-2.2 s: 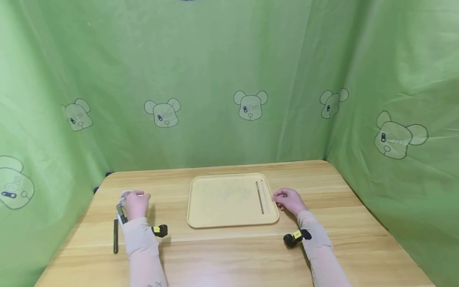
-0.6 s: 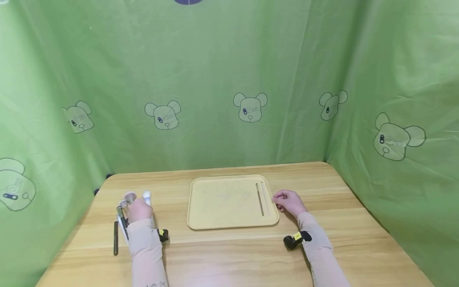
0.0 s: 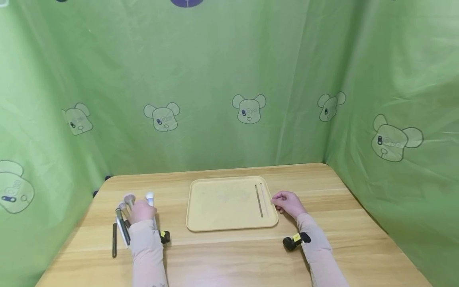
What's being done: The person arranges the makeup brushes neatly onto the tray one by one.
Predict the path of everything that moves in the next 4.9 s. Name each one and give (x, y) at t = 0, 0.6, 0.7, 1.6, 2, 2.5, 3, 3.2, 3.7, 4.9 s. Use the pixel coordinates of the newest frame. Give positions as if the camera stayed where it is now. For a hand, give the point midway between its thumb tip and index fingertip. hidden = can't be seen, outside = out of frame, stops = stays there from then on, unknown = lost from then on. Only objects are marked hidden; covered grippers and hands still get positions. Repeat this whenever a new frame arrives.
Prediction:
lavender makeup brush with white bristles: (153, 210) (167, 202) (170, 199) (203, 190) (216, 190) (232, 190) (244, 193) (247, 194) (249, 198) (251, 199)
left hand: (164, 210) (179, 201) (182, 198) (215, 189) (228, 189) (243, 190) (255, 193) (258, 194) (260, 197) (261, 199)

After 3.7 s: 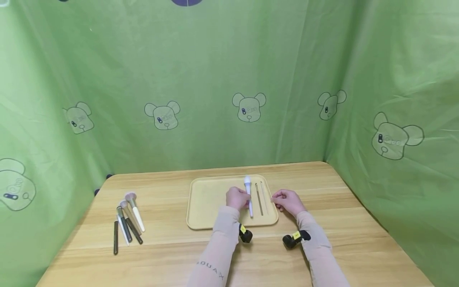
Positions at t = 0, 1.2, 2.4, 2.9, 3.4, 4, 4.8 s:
left hand: (260, 195) (261, 198) (262, 198) (262, 198) (260, 194) (254, 189) (226, 184)

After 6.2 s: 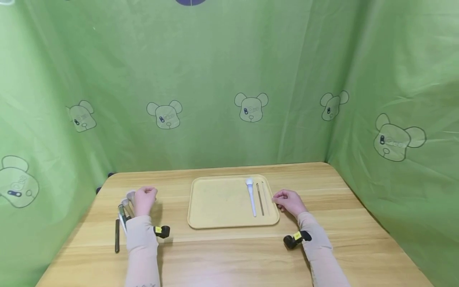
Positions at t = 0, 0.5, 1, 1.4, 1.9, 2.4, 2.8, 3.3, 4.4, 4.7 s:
large white-handled brush with mauve bristles: (131, 197) (131, 197) (131, 197) (138, 208) (137, 197) (137, 197) (141, 200) (150, 204) (170, 192) (178, 191)
left hand: (167, 188) (152, 196) (150, 204) (149, 206) (148, 206) (150, 204) (152, 205) (160, 203) (181, 190) (189, 188)

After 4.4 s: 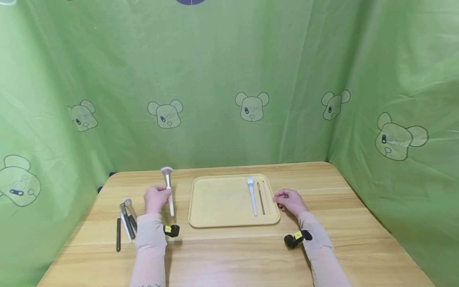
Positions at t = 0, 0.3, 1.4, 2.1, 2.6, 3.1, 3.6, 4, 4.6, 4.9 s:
large white-handled brush with mauve bristles: (169, 191) (177, 190) (211, 190) (231, 192) (240, 195) stops
left hand: (182, 189) (190, 187) (224, 188) (243, 189) (251, 192) (252, 194) stops

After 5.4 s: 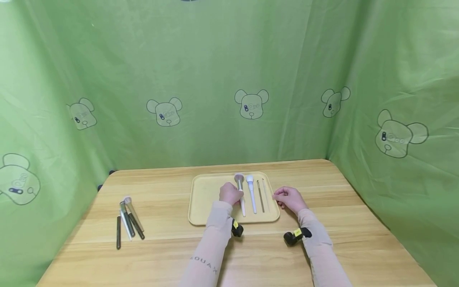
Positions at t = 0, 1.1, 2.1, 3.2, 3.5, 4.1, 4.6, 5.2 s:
slim black makeup brush: (137, 226) (137, 226) (137, 226) (137, 226) (137, 226) (137, 226) (140, 226) (146, 224)
left hand: (252, 194) (230, 185) (188, 180) (150, 201) (146, 207) (146, 210) (147, 210) (153, 209)

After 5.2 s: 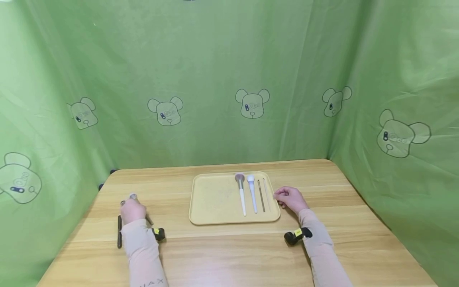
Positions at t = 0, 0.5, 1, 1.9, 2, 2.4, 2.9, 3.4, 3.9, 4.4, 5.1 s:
brown makeup brush with gray bristles: (143, 210) (144, 209) (145, 208) (150, 196) (153, 194) (165, 192) (183, 188) (199, 187) (214, 188) (224, 191) (230, 194)
slim black makeup brush: (147, 223) (148, 223) (149, 223) (153, 217) (155, 218) (164, 219) (159, 199) (173, 191) (182, 188) stops
left hand: (154, 208) (156, 209) (159, 209) (165, 196) (167, 194) (179, 190) (197, 187) (212, 186) (227, 188) (236, 190) (242, 195)

